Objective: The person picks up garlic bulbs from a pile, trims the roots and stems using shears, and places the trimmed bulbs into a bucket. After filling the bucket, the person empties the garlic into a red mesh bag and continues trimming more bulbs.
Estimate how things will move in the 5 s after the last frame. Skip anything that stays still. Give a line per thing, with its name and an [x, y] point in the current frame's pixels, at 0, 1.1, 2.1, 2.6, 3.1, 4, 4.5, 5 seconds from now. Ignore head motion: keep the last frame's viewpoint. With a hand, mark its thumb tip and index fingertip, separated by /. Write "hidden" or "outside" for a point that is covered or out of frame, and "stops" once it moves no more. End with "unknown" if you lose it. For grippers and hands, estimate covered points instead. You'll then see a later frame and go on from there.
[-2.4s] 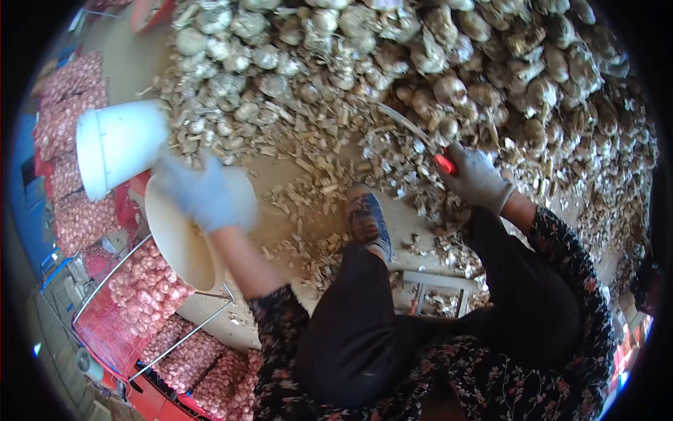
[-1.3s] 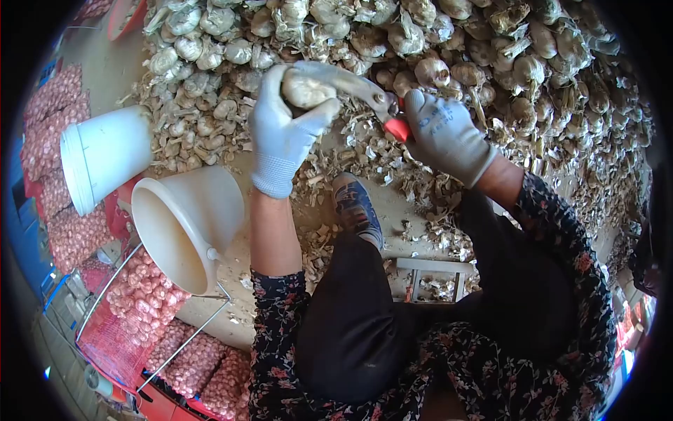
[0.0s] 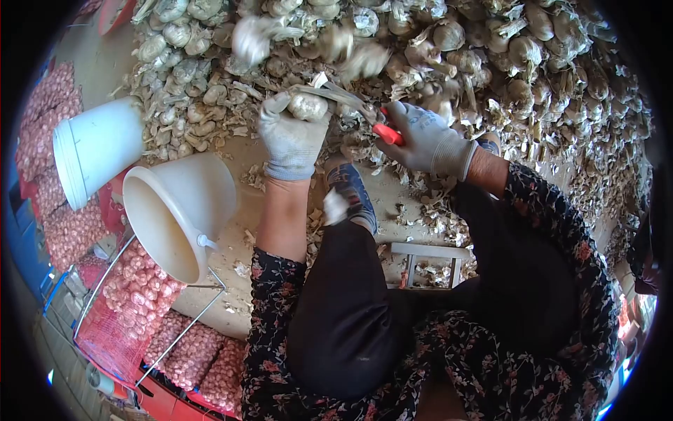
red-handled shears: [370, 114] [397, 150] [393, 111] [401, 128] [394, 127] [409, 102] [412, 108] [417, 120]
garlic bulb: hidden [267, 164] [299, 118] [286, 117] [176, 177] hidden hidden hidden
large garlic bulb: hidden hidden [351, 80] [351, 80] [351, 80] [356, 84] [357, 89] [322, 86]
left hand: [279, 93]/[291, 78] [276, 164]/[264, 159] [324, 124]/[293, 104] [293, 124]/[282, 97] [176, 194]/[172, 184] [371, 92]/[341, 84] [368, 93]/[349, 84] [322, 97]/[322, 72]
right hand: [384, 140]/[395, 118] [411, 171]/[422, 164] [405, 131]/[414, 111] [408, 157]/[420, 145] [403, 153]/[415, 152] [417, 125]/[435, 112] [421, 128]/[432, 122] [424, 144]/[438, 130]

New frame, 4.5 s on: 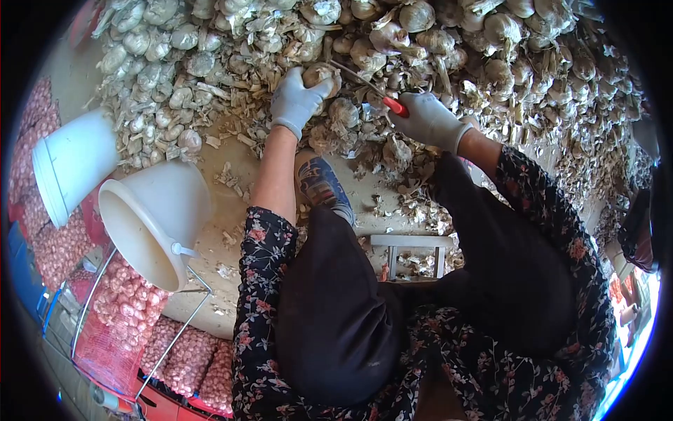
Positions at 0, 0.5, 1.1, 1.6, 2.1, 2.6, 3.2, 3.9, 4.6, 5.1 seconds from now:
red-handled shears: [381, 95] [386, 107] [346, 104] [337, 110] [339, 109] [341, 135] [372, 107] [338, 106] [348, 103] [359, 127]
large garlic bulb: [321, 79] [273, 80] [242, 107] [239, 115] [255, 122] [282, 149] hidden hidden hidden hidden
pinkish garlic bulb: [189, 141] [189, 141] [189, 141] [189, 141] [189, 141] [189, 141] [178, 145] [239, 115] [273, 101] [253, 117]
left hand: [333, 83]/[313, 75] [275, 92]/[279, 65] [273, 119]/[235, 82] [278, 124]/[229, 91] [278, 138]/[248, 94] [292, 166]/[286, 123] [203, 140]/[184, 137] [260, 134]/[238, 83] [306, 108]/[258, 77] [228, 137]/[240, 89]
right hand: [392, 115]/[404, 108] [394, 132]/[409, 117] [367, 133]/[378, 100] [362, 135]/[368, 102] [366, 132]/[348, 80] [362, 153]/[362, 129] [384, 129]/[387, 107] [358, 128]/[345, 75] [369, 124]/[373, 99] [369, 169]/[372, 152]

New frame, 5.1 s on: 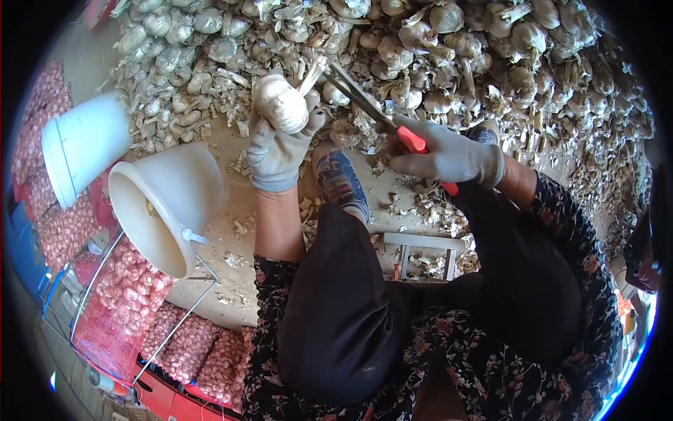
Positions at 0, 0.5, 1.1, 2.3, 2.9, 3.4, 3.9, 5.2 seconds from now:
red-handled shears: [387, 123] [402, 97] [412, 113] [387, 112] [391, 121] [366, 118] [426, 130] [384, 104]
pinkish garlic bulb: [282, 103] [141, 195] hidden hidden hidden hidden hidden hidden
small garlic bulb: [336, 93] [336, 93] [329, 91] [327, 99] [304, 92] [296, 97] hidden hidden
garlic bulb: [366, 107] [366, 107] [366, 107] [366, 107] [366, 107] [366, 107] [366, 107] [314, 97]
left hand: [253, 122]/[268, 75] [134, 176]/[131, 174] [346, 106]/[327, 77] [353, 109]/[326, 90] [289, 92]/[298, 74] [281, 91]/[289, 84] [257, 115]/[241, 106] [341, 116]/[302, 77]
right hand: [395, 166]/[397, 149] [409, 132]/[418, 124] [423, 139]/[434, 124] [404, 138]/[412, 116] [394, 156]/[405, 136] [373, 152]/[384, 131] [438, 154]/[448, 157] [401, 128]/[403, 83]

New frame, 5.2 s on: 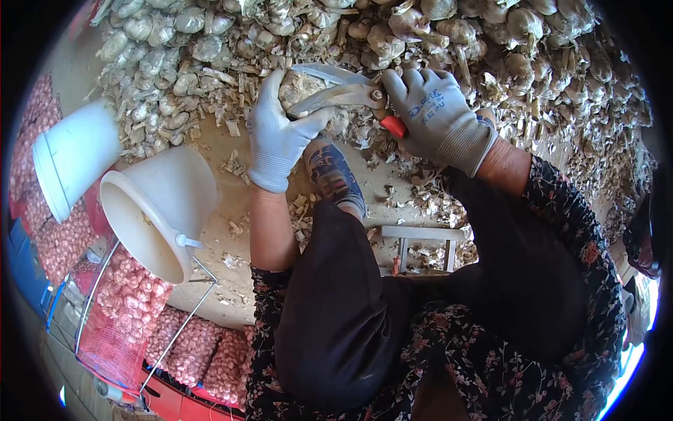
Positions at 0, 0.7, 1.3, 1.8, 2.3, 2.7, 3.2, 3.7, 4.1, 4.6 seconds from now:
red-handled shears: [376, 96] [377, 120] [358, 105] [416, 95] [395, 116] [408, 113] [383, 114] [376, 110] [393, 97] [384, 84]
garlic bulb: [302, 92] [267, 90] [304, 91] hidden hidden hidden hidden hidden hidden hidden
brownish garlic bulb: [332, 123] [332, 123] [332, 123] [332, 123] [330, 108] [304, 103] [294, 95] [286, 109] hidden hidden
left hand: [331, 110]/[289, 71] [280, 96]/[258, 78] [328, 97]/[289, 71] [180, 148]/[155, 158] [350, 117]/[328, 96] [318, 120]/[302, 80] [318, 115]/[288, 72] [300, 121]/[258, 87] [109, 145]/[96, 146] [184, 68]/[197, 51]
right hand: [395, 120]/[395, 73] [381, 157]/[392, 132] [361, 144]/[378, 126] [415, 120]/[424, 128] [408, 135]/[415, 108] [408, 139]/[416, 124] [396, 140]/[401, 100] [389, 127]/[399, 109] [401, 119]/[413, 108] [392, 112]/[400, 93]

